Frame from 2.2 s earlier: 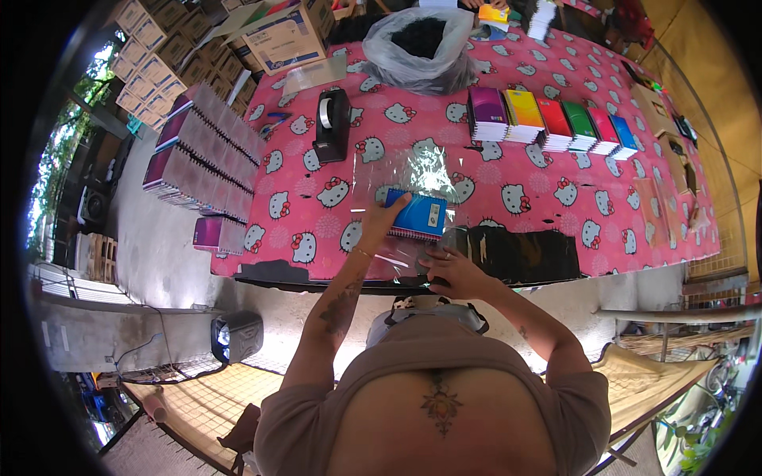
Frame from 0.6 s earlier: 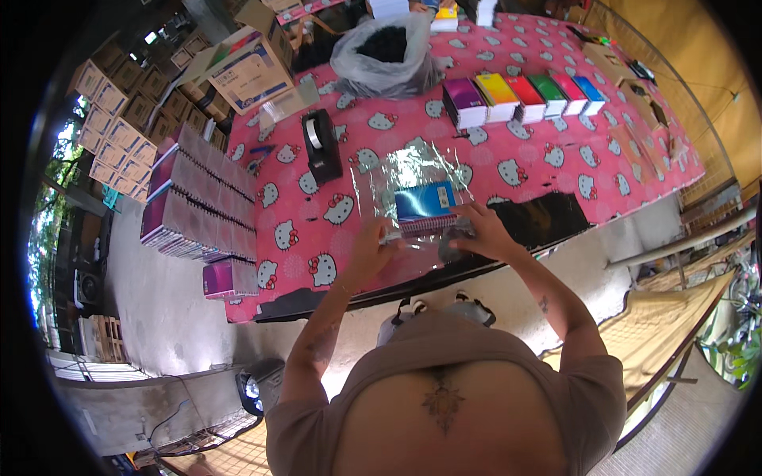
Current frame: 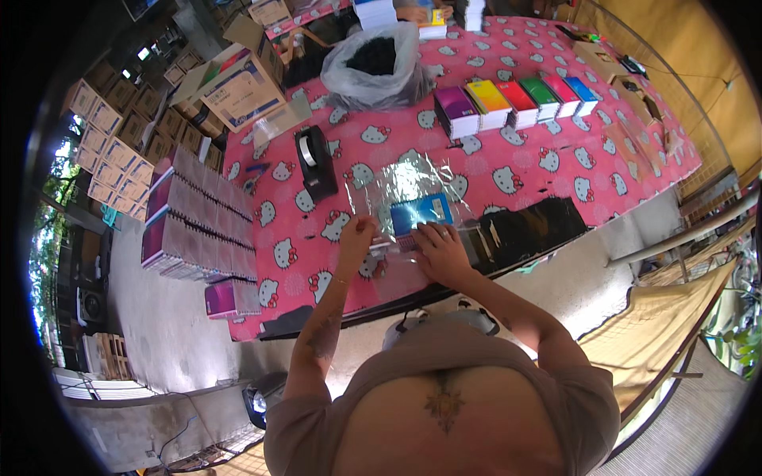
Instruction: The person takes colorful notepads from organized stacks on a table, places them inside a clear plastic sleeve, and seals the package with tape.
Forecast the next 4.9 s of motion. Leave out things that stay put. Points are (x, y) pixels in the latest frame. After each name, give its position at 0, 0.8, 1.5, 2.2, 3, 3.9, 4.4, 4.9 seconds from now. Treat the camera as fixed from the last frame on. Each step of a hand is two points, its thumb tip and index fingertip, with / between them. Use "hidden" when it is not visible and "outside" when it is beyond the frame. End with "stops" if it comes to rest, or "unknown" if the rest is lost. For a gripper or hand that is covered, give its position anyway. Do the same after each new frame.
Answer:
clear plastic wrapping sheet: (406, 190) (397, 188) (410, 208) (406, 213) (398, 214) (416, 208) (419, 202) (403, 193)
left hand: (372, 221)/(373, 222) (414, 198)/(412, 192) (417, 230)/(420, 216) (342, 239)/(342, 228) (301, 200)/(300, 204) (429, 245)/(414, 235) (386, 216)/(378, 202) (310, 180)/(312, 181)
right hand: (421, 254)/(416, 233) (424, 249)/(417, 230) (453, 206)/(455, 184) (437, 236)/(431, 221) (436, 238)/(430, 224) (417, 222)/(409, 198) (436, 183)/(421, 164) (434, 205)/(425, 192)

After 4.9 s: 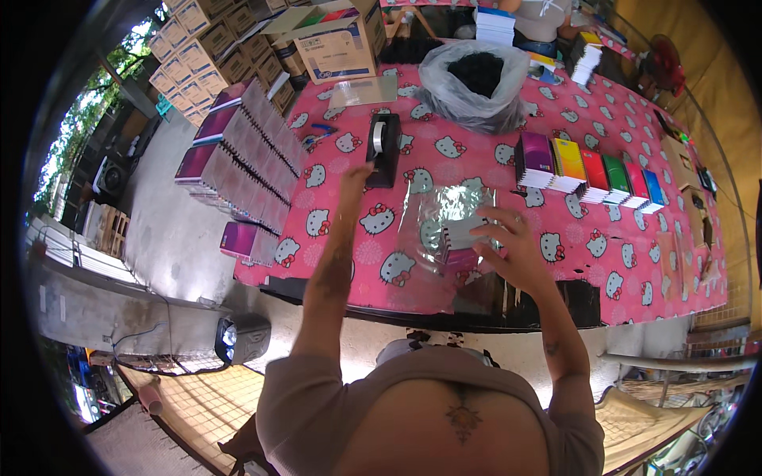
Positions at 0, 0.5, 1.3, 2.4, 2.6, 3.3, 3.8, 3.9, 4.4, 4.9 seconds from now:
left hand: (373, 164)/(374, 165) (415, 226)/(423, 213) (467, 220)/(476, 199) (456, 231)/(455, 215) (460, 227)/(458, 208) (391, 162)/(381, 155) (459, 252)/(461, 222) (458, 246)/(460, 227) (457, 225)/(451, 208) (373, 160)/(371, 159)
right hand: (480, 249)/(478, 234) (454, 248)/(454, 227) (473, 263)/(468, 235) (470, 232)/(471, 215) (471, 226)/(480, 204) (467, 229)/(468, 213) (471, 246)/(468, 231) (469, 242)/(466, 229) (468, 225)/(474, 203) (470, 226)/(477, 209)

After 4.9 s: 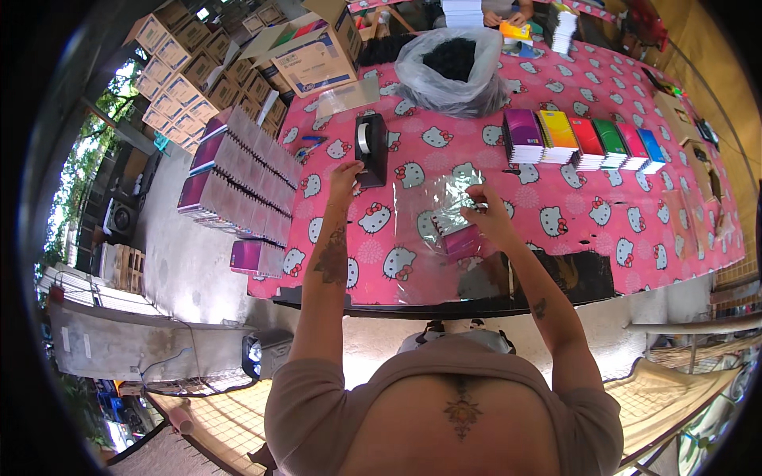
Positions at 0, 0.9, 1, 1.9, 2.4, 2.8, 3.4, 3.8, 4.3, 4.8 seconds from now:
stack of spiral notepads with blue and purple covers: (458, 233) (465, 228) (466, 231) (481, 229) (419, 251) (414, 252) (423, 274) (454, 266) (473, 265) (475, 270)
clear plastic wrapping sheet: (455, 214) (466, 210) (464, 213) (481, 213) (414, 237) (411, 237) (421, 257) (453, 248) (475, 249) (475, 260)
left hand: (361, 162)/(360, 162) (454, 204)/(445, 195) (445, 207)/(444, 204) (438, 248)/(424, 223) (350, 175)/(345, 169) (364, 177)/(370, 178) (443, 223)/(452, 211) (457, 221)/(463, 218) (469, 231)/(466, 191) (454, 240)/(457, 209)
right hand: (463, 211)/(468, 194) (464, 211)/(473, 189) (458, 211)/(467, 189) (473, 242)/(476, 207) (454, 242)/(453, 217) (452, 244)/(455, 228) (442, 248)/(448, 227) (480, 264)/(481, 233) (486, 212)/(486, 188) (472, 241)/(466, 222)

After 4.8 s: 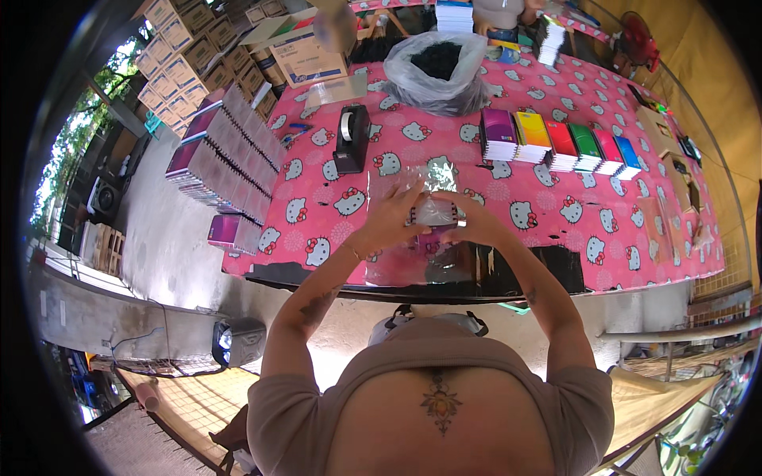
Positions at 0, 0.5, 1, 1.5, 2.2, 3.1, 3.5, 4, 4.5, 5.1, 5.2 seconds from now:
stack of spiral notepads with blue and purple covers: (433, 221) (434, 227) (435, 220) (439, 221) (434, 215) (231, 205) (221, 220) stops
clear plastic wrapping sheet: (433, 212) (438, 207) (433, 206) (439, 208) (433, 206) (231, 205) (221, 220) stops
blue spiral notepad: (627, 152) (627, 152) (627, 152) (627, 152) (627, 152) (627, 152) (627, 152) (653, 190) (617, 235) (617, 235) hidden
pink spiral notepad: (606, 145) (606, 145) (606, 145) (606, 145) (606, 145) (606, 145) (606, 145) (623, 154) (597, 223) stops
yellow spiral notepad: (531, 130) (531, 130) (531, 130) (531, 130) (531, 130) (531, 130) (531, 130) (531, 130) (531, 130) (605, 216) (601, 230)
yellow spiral notepad: hidden hidden hidden hidden hidden hidden hidden hidden hidden (529, 134) (559, 161)
left hand: (424, 220)/(428, 191) (432, 211)/(431, 193) (344, 151)/(341, 153) (345, 154)/(338, 154) (419, 223)/(415, 195) (216, 215)/(202, 227) (564, 191)/(564, 161) (611, 164)/(614, 153) (552, 168)/(553, 143) (537, 157)/(542, 142) (557, 182)/(566, 169)
right hand: (441, 223)/(437, 205) (446, 212)/(448, 193) (444, 211)/(454, 197) (451, 211)/(462, 200) (467, 214)/(469, 203) (456, 232)/(454, 217) (599, 184)/(611, 165) (646, 204)/(646, 196) (575, 169)/(574, 159) (601, 216)/(606, 203) (595, 234)/(606, 222)

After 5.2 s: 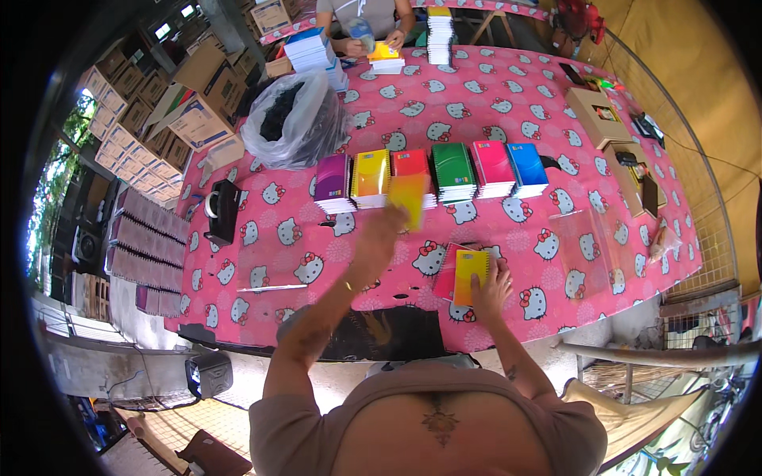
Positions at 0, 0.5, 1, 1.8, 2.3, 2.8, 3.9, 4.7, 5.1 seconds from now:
yellow spiral notepad: (472, 277) (486, 286) (486, 286) hidden hidden hidden hidden hidden hidden
yellow spiral notepad: (407, 201) (457, 272) hidden hidden hidden hidden hidden hidden hidden
green spiral notepad: (452, 164) (450, 163) (471, 283) hidden hidden hidden hidden hidden hidden
red spiral notepad: (411, 164) (406, 171) (448, 287) hidden hidden hidden hidden hidden hidden
blue spiral notepad: (527, 164) (527, 164) (527, 164) (479, 278) (477, 274) (474, 276) hidden hidden hidden
pink spiral notepad: (493, 162) (493, 162) (493, 162) (450, 289) (447, 276) (447, 276) hidden hidden hidden
purple spiral notepad: (332, 177) (332, 177) (332, 177) (332, 177) (327, 174) (410, 203) hidden hidden hidden
left hand: (396, 233)/(404, 216) (406, 200)/(415, 178) (488, 246)/(469, 241) (465, 256)/(463, 242) (350, 196)/(346, 173) (401, 247)/(408, 227) (364, 336)/(357, 299) (375, 351)/(363, 301) (319, 301)/(313, 293)
right hand: (478, 274)/(494, 256) (449, 194)/(446, 171) (502, 248)/(492, 239) (483, 284)/(489, 272) (481, 282)/(491, 267) (483, 274)/(491, 265) (357, 345)/(391, 301) (364, 329)/(385, 304) (341, 318)/(354, 296)

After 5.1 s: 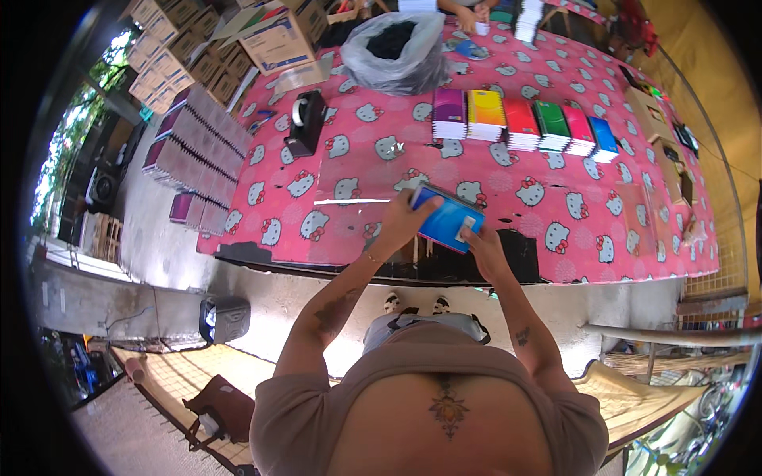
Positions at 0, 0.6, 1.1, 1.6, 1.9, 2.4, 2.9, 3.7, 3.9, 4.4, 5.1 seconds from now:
clear plastic wrapping sheet: (363, 174) (363, 174) (358, 200) (361, 184) (364, 182) (371, 186) (367, 182) (366, 179) (366, 178) (359, 183) (358, 183)
blue spiral notepad: (450, 220) (358, 191) (350, 188) (350, 188) (356, 189) (355, 189) (354, 189) (361, 187) (365, 187) (351, 189) (355, 192)
left hand: (443, 206)/(423, 204) (350, 178)/(341, 196) (327, 248)/(329, 241) (323, 195)/(326, 191) (341, 164)/(341, 163) (364, 155)/(364, 150) (358, 154)/(361, 150) (357, 172)/(361, 161) (352, 189)/(358, 180) (359, 204)/(361, 189) (299, 138)/(300, 140)
right hand: (461, 227)/(468, 212) (387, 184)/(395, 198) (392, 245)/(392, 241) (363, 219)/(366, 203) (349, 230)/(351, 206) (354, 229)/(350, 207) (355, 226)/(348, 206) (357, 226)/(350, 203) (353, 225)/(349, 204) (365, 216)/(358, 185) (375, 215)/(371, 199)

